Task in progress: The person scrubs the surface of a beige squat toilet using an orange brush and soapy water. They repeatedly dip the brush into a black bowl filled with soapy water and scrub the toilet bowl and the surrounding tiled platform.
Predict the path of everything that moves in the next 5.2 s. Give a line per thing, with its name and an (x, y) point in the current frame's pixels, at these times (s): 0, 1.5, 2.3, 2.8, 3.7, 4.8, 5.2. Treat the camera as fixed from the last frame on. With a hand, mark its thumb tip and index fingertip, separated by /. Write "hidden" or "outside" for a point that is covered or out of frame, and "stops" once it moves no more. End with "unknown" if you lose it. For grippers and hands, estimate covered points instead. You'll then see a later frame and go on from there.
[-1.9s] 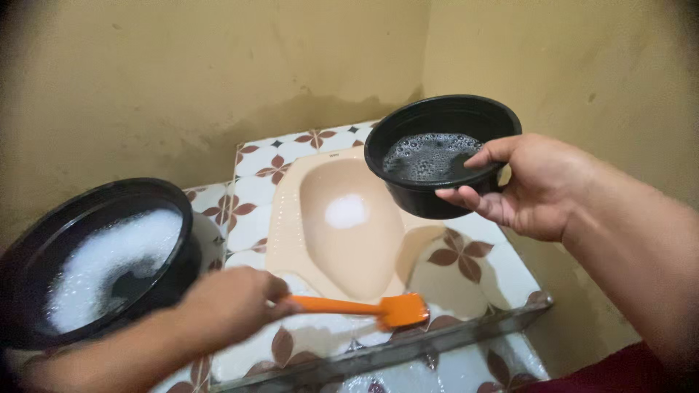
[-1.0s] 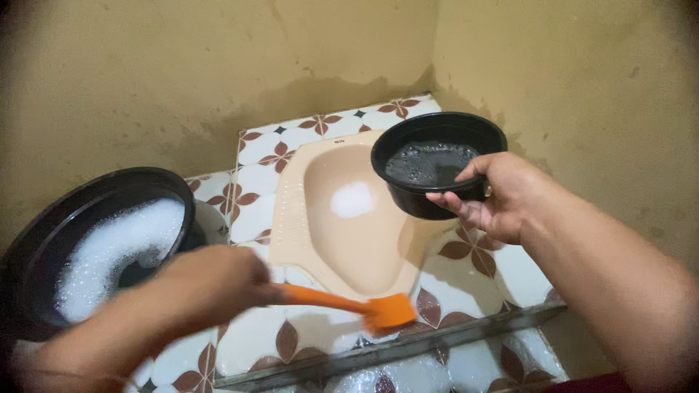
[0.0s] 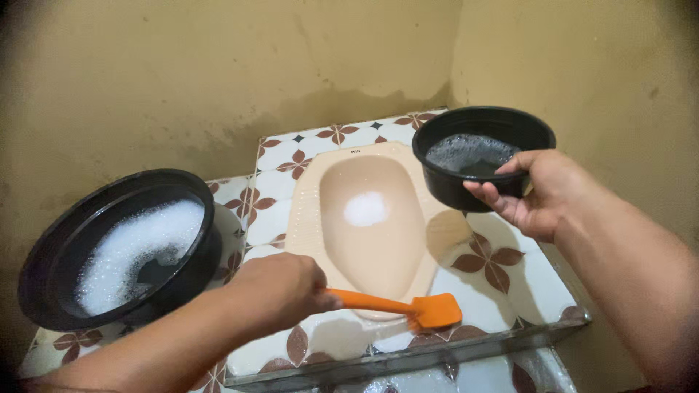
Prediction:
orange scrub brush: (382, 305) (235, 277) (256, 218) (255, 233) (233, 264) (208, 271) (211, 277)
small black bowl: (483, 157) (463, 173) stops
left hand: (331, 306)/(308, 299) (177, 316)/(191, 284) (235, 236)/(239, 235) (232, 261)/(235, 248) (191, 296)/(187, 289) (153, 284)/(120, 306) (163, 291)/(132, 316)
right hand: (506, 168)/(494, 182) (487, 184)/(474, 192) (481, 188)/(468, 199) (479, 186)/(464, 196) (484, 187)/(473, 198) stops

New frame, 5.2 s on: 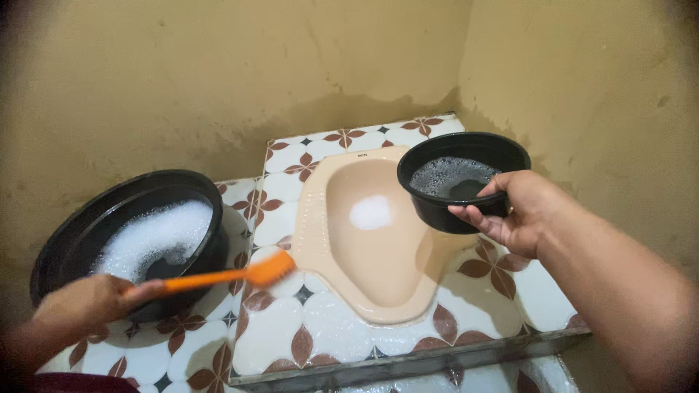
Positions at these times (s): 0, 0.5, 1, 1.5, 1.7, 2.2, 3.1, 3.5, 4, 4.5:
orange scrub brush: (213, 277) (255, 297) (271, 316) (201, 280) (204, 284) (217, 253) (249, 213) (253, 199) (242, 236) (244, 228)
small black bowl: (463, 180) (463, 182) (464, 181) (467, 181) (463, 181) (464, 183) (460, 189) (450, 192) (449, 188) (441, 192)
left hand: (166, 290)/(133, 314) (207, 303)/(177, 329) (218, 313)/(184, 333) (146, 282)/(113, 300) (147, 282)/(109, 306) (172, 259)/(134, 289) (210, 218)/(179, 241) (220, 206)/(195, 232) (211, 237)/(201, 258) (218, 225)/(202, 248)
right hand: (487, 192)/(475, 203) (486, 192)/(475, 202) (488, 194)/(476, 205) (488, 192)/(476, 202) (486, 192)/(473, 201) (489, 195)/(476, 204) (485, 201)/(473, 209) (477, 205)/(464, 213) (475, 203)/(461, 212) (470, 206)/(461, 210)

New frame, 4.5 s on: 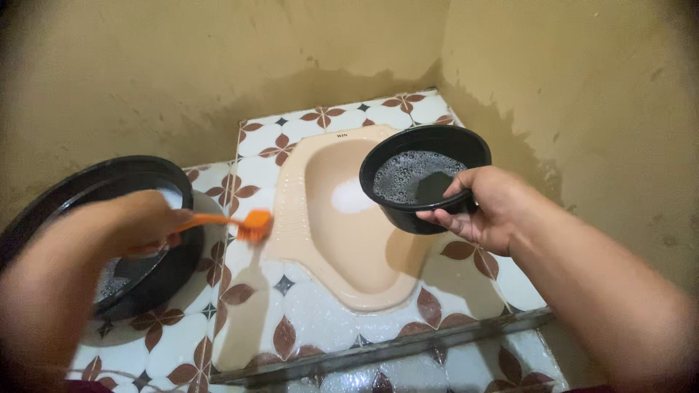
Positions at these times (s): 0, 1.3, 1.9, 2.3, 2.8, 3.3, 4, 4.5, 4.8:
orange scrub brush: (218, 219) (210, 217) (196, 269) (220, 253) (207, 262) (242, 291) (240, 283) (224, 259) (227, 240)
left hand: (189, 217)/(174, 243) (184, 227)/(162, 254) (149, 259)/(116, 286) (196, 259)/(171, 290) (157, 278)/(147, 280) (187, 300)/(158, 316) (178, 284)/(155, 287) (162, 271)/(142, 280) (177, 255)/(160, 263)

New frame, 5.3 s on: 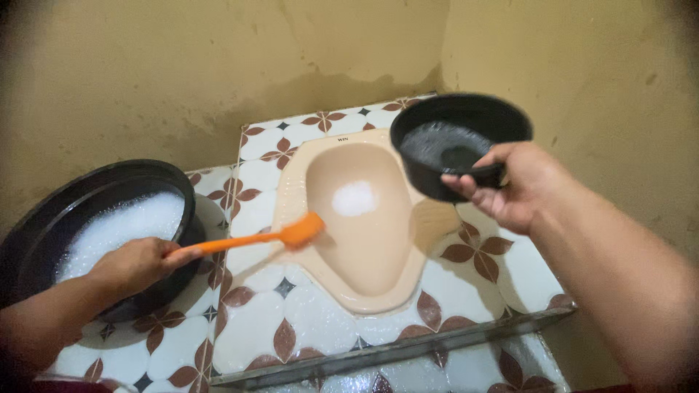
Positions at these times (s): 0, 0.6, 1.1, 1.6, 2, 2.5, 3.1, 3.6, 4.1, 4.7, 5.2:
orange scrub brush: (249, 239) (254, 206) (247, 179) (256, 165) (242, 216) (264, 184) (253, 176) (259, 162) (242, 164) (229, 226) (232, 210)
small black bowl: (460, 146) (532, 122) (524, 108) (521, 112) (520, 117) (512, 123) (501, 125) (487, 131) (484, 134) (479, 139) (474, 138)
left hand: (194, 249)/(180, 259) (217, 218)/(194, 237) (223, 192)/(206, 204) (235, 179)/(215, 193) (221, 237)/(205, 258) (245, 197)/(246, 201) (233, 195)/(226, 198) (234, 181)/(229, 184) (234, 185)/(225, 177) (206, 224)/(204, 229) (199, 212)/(198, 215)
right hand: (488, 162)/(480, 175) (554, 133)/(539, 139) (552, 122)/(546, 126) (549, 125)/(535, 130) (547, 130)/(530, 136) (540, 134)/(524, 145) (528, 136)/(507, 146) (514, 144)/(497, 155) (511, 147)/(495, 158) (506, 150)/(491, 163) (502, 152)/(489, 164)

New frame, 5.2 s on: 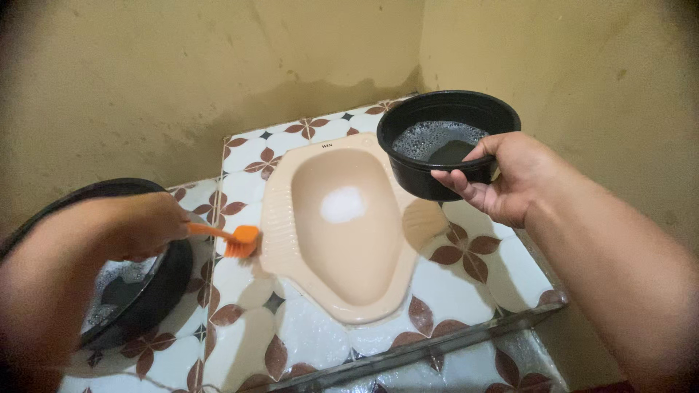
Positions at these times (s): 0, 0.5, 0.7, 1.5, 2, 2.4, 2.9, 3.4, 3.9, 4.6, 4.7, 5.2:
orange scrub brush: (212, 231) (200, 236) (203, 228) (165, 281) (218, 277) (227, 282) (255, 299) (234, 305) (231, 313) (190, 322) (189, 329) (167, 297)
small black bowl: (448, 144) (444, 148) (445, 152) (445, 149) (441, 146) (436, 152) (433, 159) (431, 160) (431, 163) (426, 171) (429, 172) (434, 170)
left hand: (177, 236)/(176, 238) (173, 242)/(174, 251) (182, 245)/(178, 250) (114, 271)/(103, 285) (160, 258)/(128, 271) (172, 265)/(141, 273) (195, 275)/(162, 276) (180, 287)/(143, 290) (179, 296)/(142, 300) (118, 314)/(88, 325) (121, 320)/(81, 331) (98, 312)/(80, 311)
right hand: (475, 156)/(465, 169) (470, 160)/(458, 171) (470, 164)/(456, 174) (469, 162)/(457, 170) (467, 160)/(459, 173) (462, 166)/(454, 181) (460, 172)/(452, 182) (457, 173)/(448, 187) (457, 176)/(447, 189) (455, 185)/(446, 197) (453, 184)/(443, 198) (459, 183)/(451, 199)

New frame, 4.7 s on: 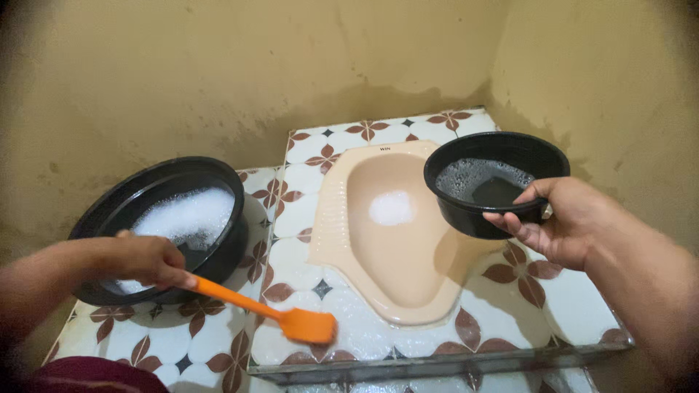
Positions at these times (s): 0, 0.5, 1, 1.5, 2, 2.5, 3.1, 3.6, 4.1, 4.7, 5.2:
orange scrub brush: (245, 302) (229, 270) (240, 260) (280, 303) (275, 314) (235, 299) (207, 306) (216, 313) (238, 310) (279, 298) (304, 294)
small black bowl: (495, 183) (499, 183) (499, 187) (503, 185) (503, 186) (486, 191) (480, 192) (479, 191) (477, 195) stops
left hand: (192, 284)/(158, 288) (175, 274)/(158, 271) (197, 269)/(179, 268) (220, 304)/(198, 312) (218, 311)/(198, 316) (184, 294)/(156, 303) (160, 297)/(129, 303) (165, 302)/(124, 312) (185, 302)/(148, 313) (228, 279)/(196, 278) (257, 273)/(223, 273)
right hand: (521, 198)/(506, 212) (526, 199)/(514, 213) (529, 202)/(515, 214) (531, 202)/(522, 210) (532, 204)/(522, 210) (518, 210)/(508, 223) (513, 211)/(504, 222) (513, 211)/(502, 219) (508, 215)/(498, 221) stops

